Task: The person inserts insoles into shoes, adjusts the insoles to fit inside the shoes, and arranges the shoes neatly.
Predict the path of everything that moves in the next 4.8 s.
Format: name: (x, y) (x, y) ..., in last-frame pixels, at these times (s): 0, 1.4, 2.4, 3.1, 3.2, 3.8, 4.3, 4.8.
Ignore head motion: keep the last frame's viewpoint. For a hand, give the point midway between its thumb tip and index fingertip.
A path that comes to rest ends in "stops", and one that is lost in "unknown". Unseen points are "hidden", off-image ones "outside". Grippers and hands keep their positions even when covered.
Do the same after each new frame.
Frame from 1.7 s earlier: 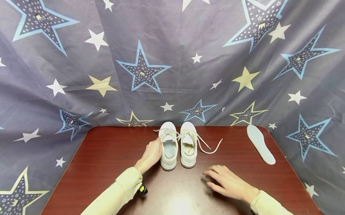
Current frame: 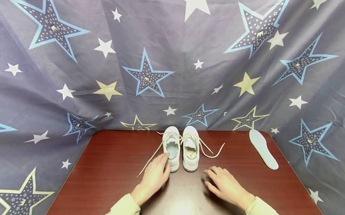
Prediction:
white sneaker: (191, 148) (191, 148) (190, 148) (195, 149) (196, 150) (200, 155) (204, 168) (205, 181)
left hand: (165, 157) (167, 176) (166, 175) (165, 176) (165, 176) (164, 177) (163, 176) (161, 176)
right hand: (200, 176) (195, 156) (193, 142) (198, 143) (199, 143) (203, 148) (206, 160) (206, 171)

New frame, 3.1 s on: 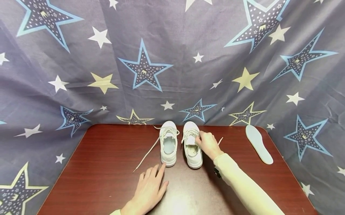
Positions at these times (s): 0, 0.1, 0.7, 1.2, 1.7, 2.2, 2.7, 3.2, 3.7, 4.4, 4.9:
white sneaker: (192, 145) (194, 145) (197, 151) (201, 163) (202, 177) (198, 187) (192, 193) (191, 193) (191, 193) (190, 197) (191, 198)
left hand: (162, 171) (162, 171) (162, 172) (160, 172) (158, 172) (156, 172) (156, 172) (157, 173) (173, 174) (197, 190) (197, 193)
right hand: (195, 138) (196, 139) (200, 144) (203, 155) (203, 167) (201, 178) (193, 185) (189, 181) (194, 175) (208, 183) (209, 186)

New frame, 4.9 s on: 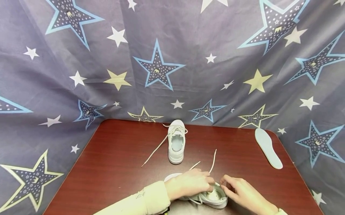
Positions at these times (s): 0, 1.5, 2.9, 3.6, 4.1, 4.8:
left hand: (203, 191) (195, 184) (191, 187) (188, 185) stops

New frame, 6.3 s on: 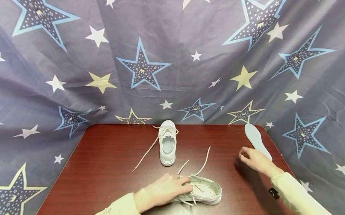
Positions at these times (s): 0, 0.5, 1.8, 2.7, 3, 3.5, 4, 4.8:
light blue insole: (257, 142) (257, 142) (255, 141) (254, 139) (254, 141) (254, 144) (253, 148) (256, 152)
right hand: (234, 155) (241, 148) (249, 136) (249, 134) (249, 136) (247, 139) (245, 142) (245, 145)

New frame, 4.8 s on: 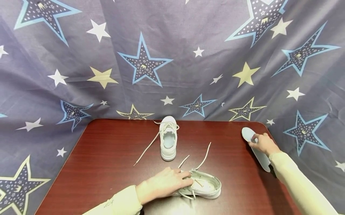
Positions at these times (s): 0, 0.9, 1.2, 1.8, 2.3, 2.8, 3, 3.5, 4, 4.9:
light blue insole: (256, 149) (256, 155) (252, 156) (241, 158) (234, 163) (230, 167) (229, 169) (227, 175) (220, 181) (218, 183)
right hand: (245, 142) (244, 147) (240, 148) (228, 151) (221, 155) (218, 161) (217, 164) (216, 173) (216, 185) (219, 188)

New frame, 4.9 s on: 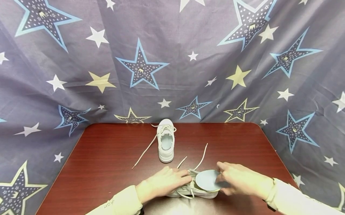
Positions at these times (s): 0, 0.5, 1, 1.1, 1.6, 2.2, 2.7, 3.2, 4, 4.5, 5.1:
light blue insole: (215, 181) (212, 181) (209, 182) (209, 182) (205, 182) (203, 182) (201, 182) (207, 184) (206, 183) stops
right hand: (216, 186) (215, 185) (212, 186) (212, 186) (210, 187) (207, 186) (203, 186) (209, 188) (209, 187) (207, 186) (205, 186)

